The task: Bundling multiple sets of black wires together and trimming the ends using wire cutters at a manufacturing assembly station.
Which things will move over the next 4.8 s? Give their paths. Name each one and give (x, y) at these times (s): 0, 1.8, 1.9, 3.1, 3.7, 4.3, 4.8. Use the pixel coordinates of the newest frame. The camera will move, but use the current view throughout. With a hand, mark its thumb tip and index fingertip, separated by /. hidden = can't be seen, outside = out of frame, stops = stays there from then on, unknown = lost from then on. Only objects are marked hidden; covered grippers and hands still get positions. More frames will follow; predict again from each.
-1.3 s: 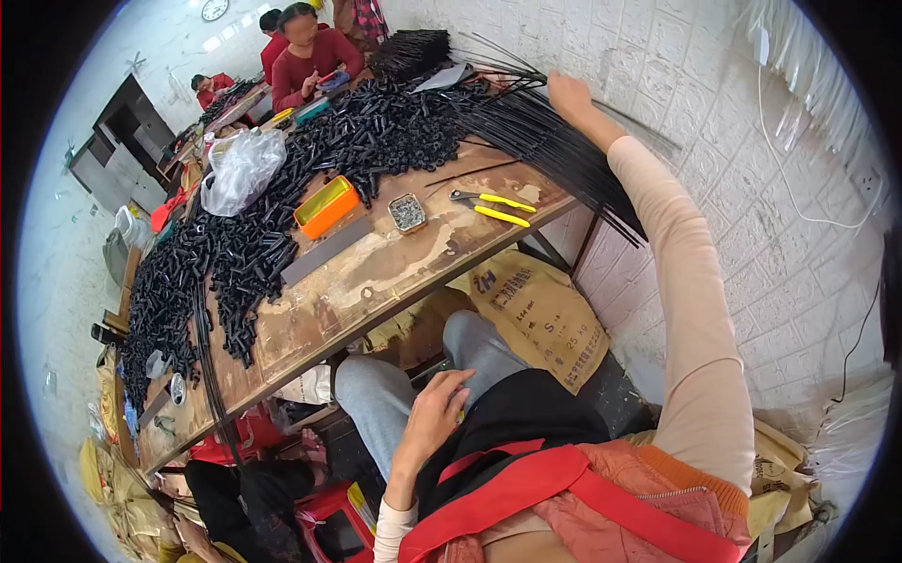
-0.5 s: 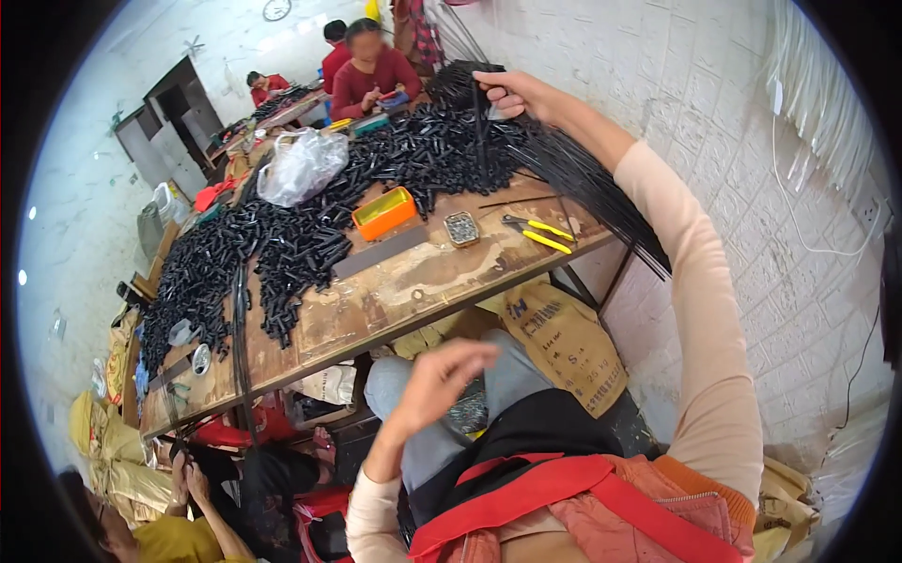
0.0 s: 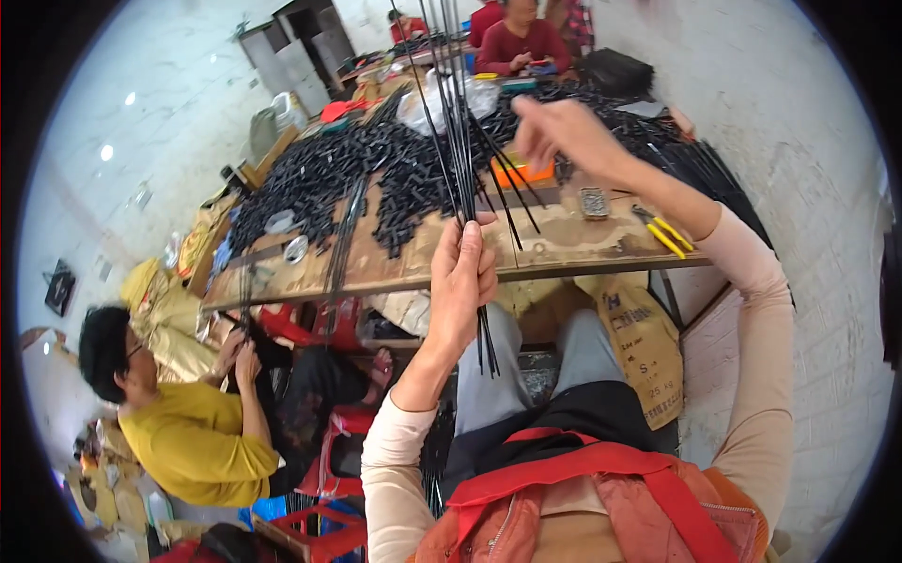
bundle of black umbrella ribs: (464, 190) (522, 220) (519, 221) (520, 243) (516, 240) (506, 252) (519, 246)
left hand: (473, 228)/(494, 223) (504, 212)/(539, 219) (494, 212)/(533, 217) (514, 221)/(510, 211) (498, 203)/(498, 184) (473, 178)/(469, 170) (506, 199)/(502, 182)
right hand: (515, 105)/(527, 153) (502, 179)/(481, 179) (501, 185)/(482, 182) (517, 272)/(508, 266) (514, 274)/(504, 271) (490, 263)/(481, 260) (513, 272)/(503, 264)

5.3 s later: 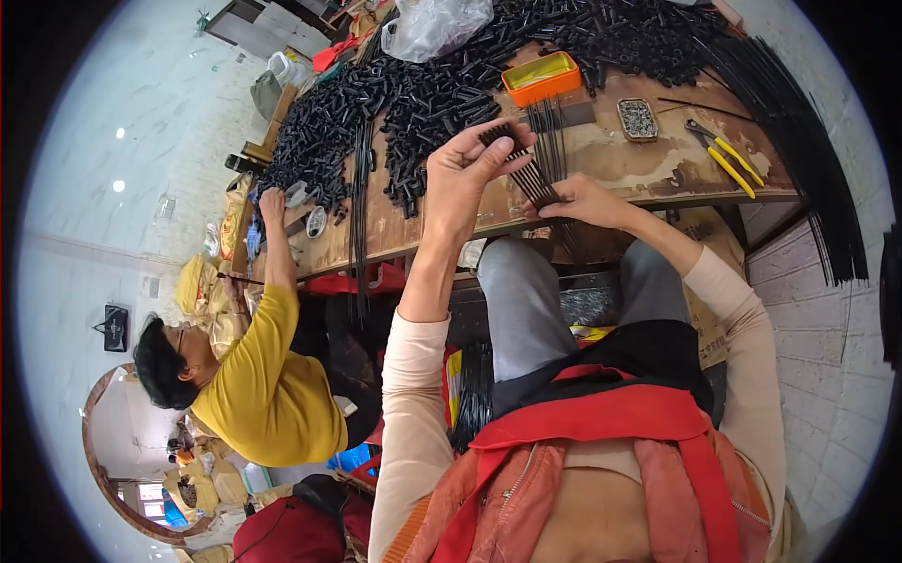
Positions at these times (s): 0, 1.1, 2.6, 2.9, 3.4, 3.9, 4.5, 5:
bundle of black umbrella ribs: (538, 190) (547, 197) (560, 212) (553, 202) (535, 177) (516, 154) (533, 177) (534, 188)
left hand: (507, 140)/(513, 121) (518, 151)/(519, 130) (504, 166)/(504, 146) (517, 171)/(518, 150) (531, 180)/(529, 150) (537, 196)/(540, 148) (530, 147)/(526, 117) unknown
right hand: (542, 217)/(527, 207) (692, 423)/(688, 415) (645, 410)/(653, 407) (658, 407)/(660, 398) (606, 196)/(600, 200) (554, 83)/(552, 82) (550, 93)/(526, 80) (590, 139)/(535, 122)

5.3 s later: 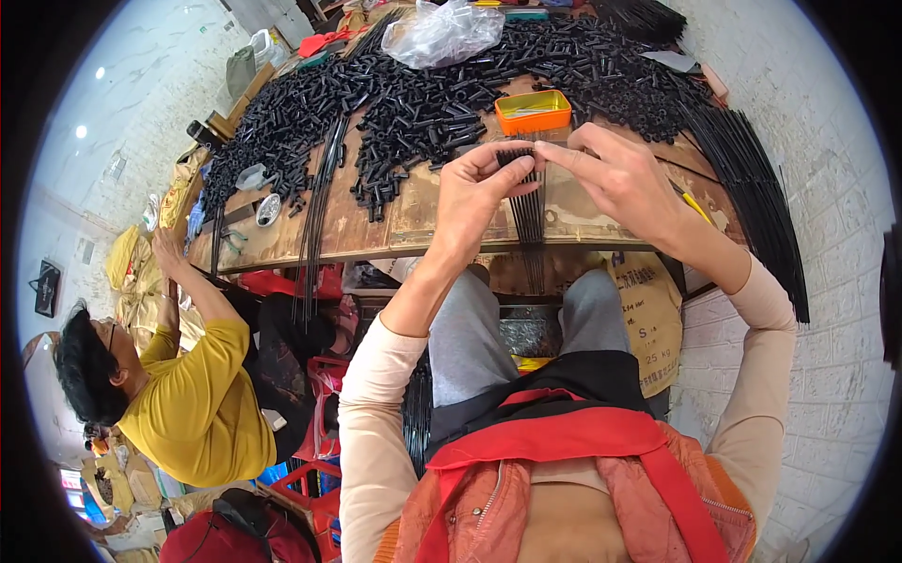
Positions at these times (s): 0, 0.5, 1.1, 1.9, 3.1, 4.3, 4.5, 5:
thin silver wire pin: (541, 148) (544, 154) (558, 157) (551, 249) (541, 258) (545, 254) (539, 254) (537, 257)
left hand: (526, 160)/(533, 145) (533, 166)/(538, 149) (539, 171)/(545, 152) (543, 257)/(563, 207) (533, 255)/(562, 203) (544, 259)/(560, 201) stops
right hand: (583, 173)/(545, 145) (568, 170)/(550, 155) (591, 164)/(576, 149) (544, 109)/(543, 106) (527, 130)/(521, 127) (565, 140)/(557, 134) (566, 144)/(552, 136) (556, 145)/(543, 137)

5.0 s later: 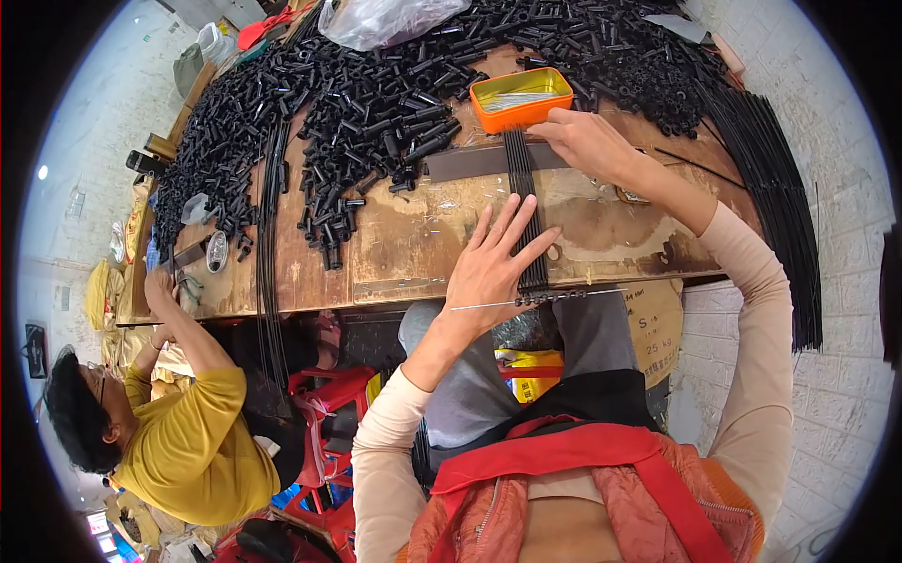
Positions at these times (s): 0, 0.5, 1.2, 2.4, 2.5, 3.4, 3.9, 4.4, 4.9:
bundle of black umbrella ribs: (531, 256) (530, 257) hidden hidden hidden (538, 298) stops
thin silver wire pin: (536, 298) (531, 296) hidden hidden hidden (541, 446) (543, 451) stops
right hand: (554, 142)/(536, 131) (561, 141)/(544, 130) (563, 129)/(558, 119) (533, 96)/(530, 91) (534, 98)/(530, 92) (566, 140)/(541, 129) (567, 146)/(546, 135) (540, 138)/(533, 132) (540, 139)/(535, 133)

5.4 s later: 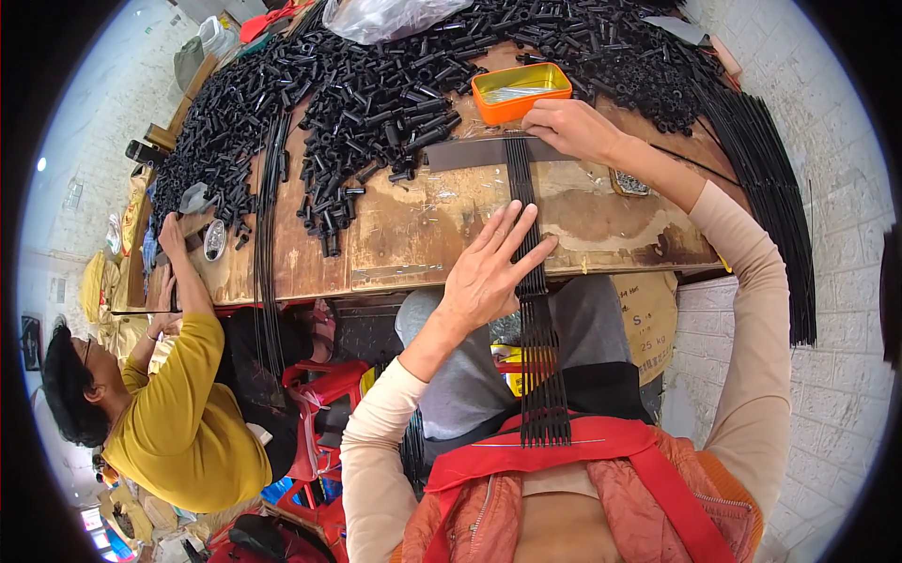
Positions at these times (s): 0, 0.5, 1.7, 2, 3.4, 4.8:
bundle of black umbrella ribs: (533, 293) hidden (615, 277) (550, 243) (559, 308) (538, 310)
thin silver wire pin: (541, 445) hidden (613, 405) hidden (556, 279) hidden
thin silver wire pin: (513, 134) (513, 133) hidden hidden (553, 273) hidden
right hand: (536, 133)/(531, 127) (530, 131)/(523, 122) (711, 37)/(597, 35) (614, 238)/(601, 179) (546, 297)/(545, 296) (532, 304)/(518, 305)

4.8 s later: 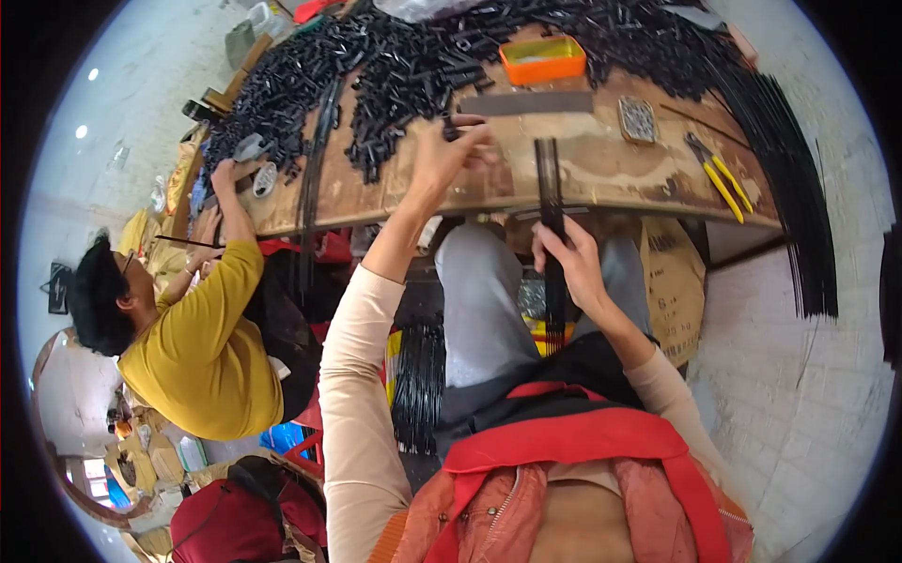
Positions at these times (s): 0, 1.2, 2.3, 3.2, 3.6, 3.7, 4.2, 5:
bundle of black umbrella ribs: (552, 236) (554, 334) (551, 341) stops
black plastic runner tube: (450, 129) (445, 241) (458, 256) (459, 259) (460, 260) (461, 260) (463, 262) (460, 276)
left hand: (485, 127)/(486, 127) (469, 218)/(480, 214) (488, 242)/(493, 239) (493, 244)/(498, 236) (493, 241)/(502, 233) (493, 241)/(503, 232) (497, 244)/(506, 232) (501, 263)/(500, 241)
right hand: (546, 228)/(534, 232) (532, 288)/(530, 292) (530, 294)/(527, 296) (534, 291)/(529, 293) (533, 290)/(529, 294) (533, 290)/(529, 294) (532, 289)/(530, 293) (526, 295)/(523, 292)

